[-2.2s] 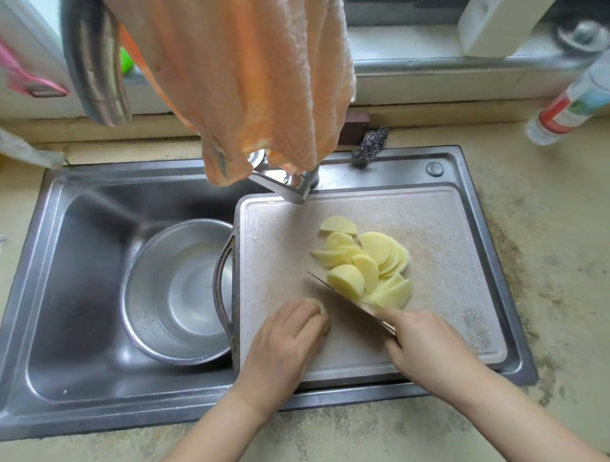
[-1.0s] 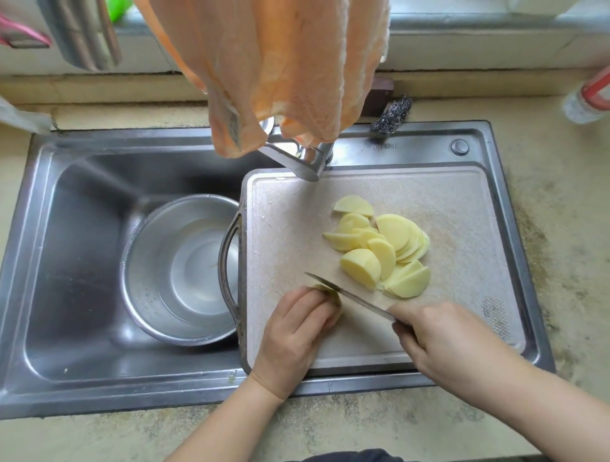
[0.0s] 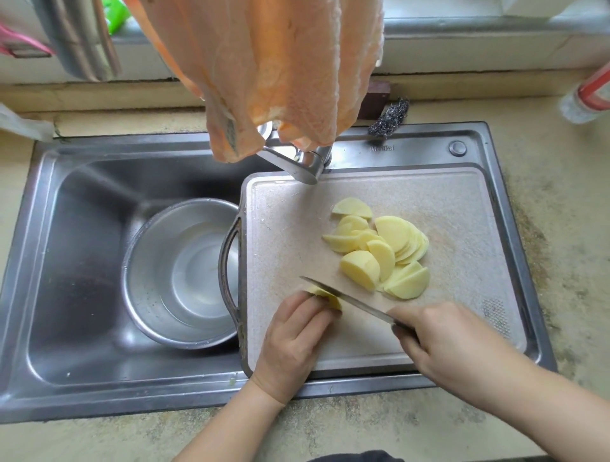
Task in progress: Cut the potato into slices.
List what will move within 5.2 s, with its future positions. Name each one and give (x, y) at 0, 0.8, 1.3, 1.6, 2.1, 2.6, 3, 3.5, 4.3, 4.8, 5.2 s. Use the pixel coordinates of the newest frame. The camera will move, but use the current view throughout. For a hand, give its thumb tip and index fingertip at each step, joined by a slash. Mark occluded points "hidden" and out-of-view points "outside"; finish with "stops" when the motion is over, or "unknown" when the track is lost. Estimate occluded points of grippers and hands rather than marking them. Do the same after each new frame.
kitchen knife with dark blade: (368, 309) (347, 297) (382, 325) (368, 319) (361, 299) (379, 327) (344, 313) (367, 326) (351, 320) (343, 313) (336, 308)
peeled potato piece: (326, 299) (324, 300) (324, 303) (325, 303) (322, 302) (323, 305) (321, 308) (322, 305) (322, 308) stops
right hand: (395, 326)/(406, 334) (374, 309)/(366, 309) (424, 345)/(427, 347) (402, 336)/(406, 340) (378, 317)/(398, 334) (410, 341)/(409, 343) (374, 331)/(372, 334) (393, 343)/(414, 356) (383, 338)/(397, 350) (373, 329)/(375, 338) (362, 325)/(360, 324)

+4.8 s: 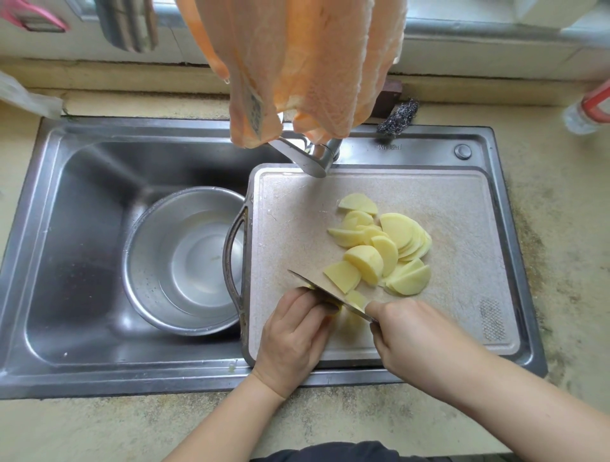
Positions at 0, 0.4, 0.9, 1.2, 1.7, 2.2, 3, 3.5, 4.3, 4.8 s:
kitchen knife with dark blade: (347, 304) (339, 300) (376, 255) (366, 322) (350, 312) (350, 282) (345, 311) (350, 306) (328, 301) (362, 324)
left hand: (327, 308)/(330, 301) (326, 308)/(331, 301) (330, 309)/(331, 303) (323, 307)/(326, 301) (328, 309)/(331, 301) (324, 310)/(329, 303) (323, 311)/(325, 300) stops
right hand: (376, 321)/(378, 329) (364, 317)/(363, 316) (391, 273)/(403, 282) (385, 342)/(411, 350) (387, 326)/(389, 330) (363, 301)/(359, 304) (379, 326)/(385, 333) (374, 323)/(392, 334) (356, 319)/(352, 317) (388, 340)/(409, 349)

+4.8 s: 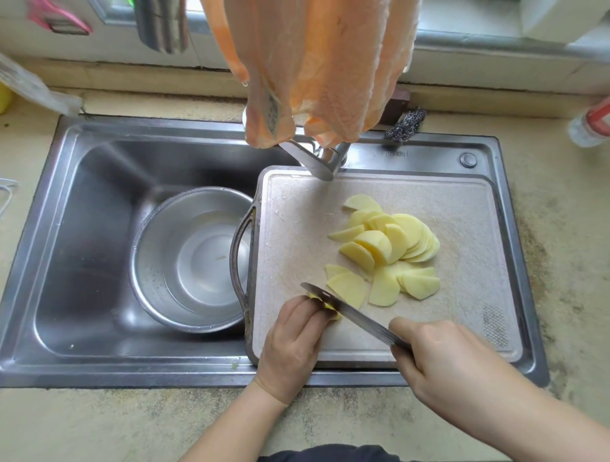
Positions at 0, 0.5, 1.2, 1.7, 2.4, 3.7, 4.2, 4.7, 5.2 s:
kitchen knife with dark blade: (366, 324) (343, 310) (361, 320) (340, 312) (354, 314) (341, 281) (348, 297) (346, 299) (343, 306)
peeled potato piece: (326, 307) (327, 311) (328, 311) (327, 314) (323, 307) (323, 302) (324, 305) (314, 299) hidden
left hand: (322, 313)/(327, 304) (321, 315)/(328, 305) (320, 314)/(326, 305) (321, 313)/(325, 307) (317, 310)/(320, 306) (312, 308)/(319, 306) (323, 312)/(316, 293) (313, 300)/(313, 309) (322, 307)/(326, 322)
right hand: (392, 340)/(413, 350) (373, 326)/(375, 332) (385, 339)/(401, 347) (366, 328)/(366, 336) (375, 334)/(397, 348) (350, 304)/(359, 321) (358, 319)/(372, 337) (356, 324)/(367, 340) (357, 329)/(352, 328)

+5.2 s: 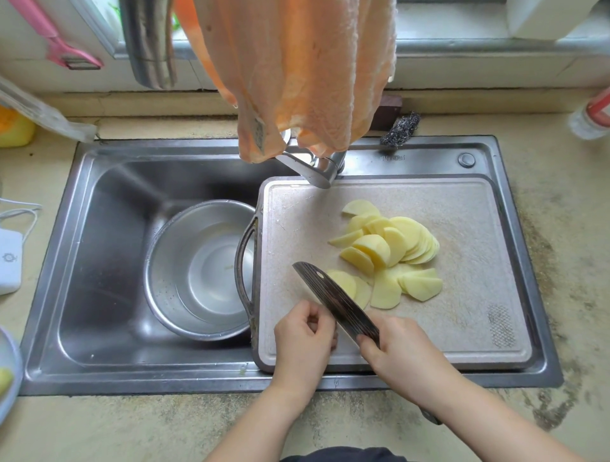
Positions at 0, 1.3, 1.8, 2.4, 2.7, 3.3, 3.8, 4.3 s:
kitchen knife with dark blade: (344, 310) (363, 331) (370, 306) (414, 332) (401, 339) (383, 292) (384, 300) (376, 322)
thick peeled potato chunk: (373, 249) (373, 249) (373, 249) (356, 266) (348, 274) (330, 293) (343, 306) (337, 316)
left hand: (324, 312)/(328, 326) (322, 312)/(324, 329) (333, 297)/(338, 310) (399, 256)/(379, 230) (393, 264)/(376, 250) (349, 309)/(339, 274) (346, 318)/(346, 291) (337, 325)/(342, 307)
right hand: (357, 332)/(353, 331) (390, 348)/(400, 358) (391, 325)/(398, 333) (438, 351)/(460, 360) (430, 363)/(447, 367) (401, 315)/(402, 319) (403, 320)/(406, 327) (407, 343)/(419, 347)

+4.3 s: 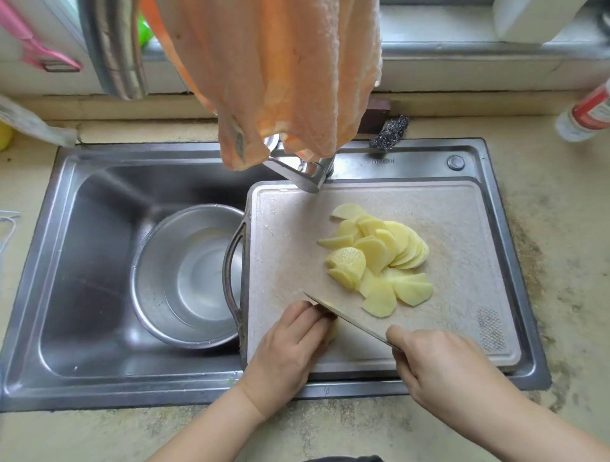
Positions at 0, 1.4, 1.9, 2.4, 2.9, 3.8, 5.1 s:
kitchen knife with dark blade: (365, 330) (355, 323) (377, 340) (345, 304) (375, 341) (373, 346) (367, 339)
right hand: (397, 350)/(408, 355) (395, 345)/(391, 342) (412, 362)/(423, 363) (367, 321)/(367, 324) (413, 361)/(421, 362) (409, 369)/(415, 365) (408, 359)/(413, 362)

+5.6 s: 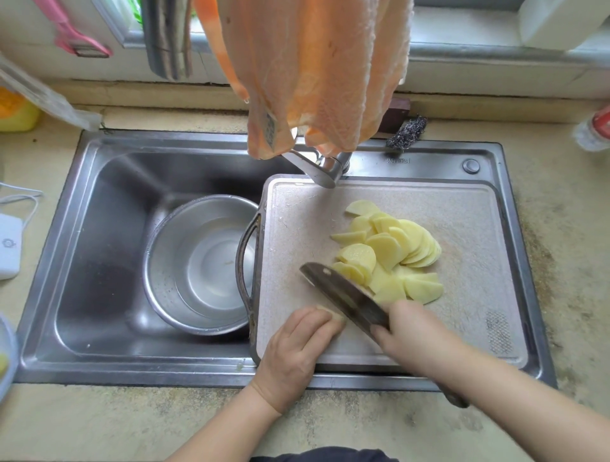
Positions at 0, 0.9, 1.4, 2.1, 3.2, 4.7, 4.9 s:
kitchen knife with dark blade: (356, 305) (345, 317) (350, 318) (336, 314) (336, 303) (362, 333) (352, 328)
right hand: (376, 325)/(382, 335) (385, 333)/(384, 340) (376, 338)/(386, 345) (367, 334)/(364, 334) (353, 319)/(351, 324) (394, 349)/(407, 360) (387, 345)/(395, 359)

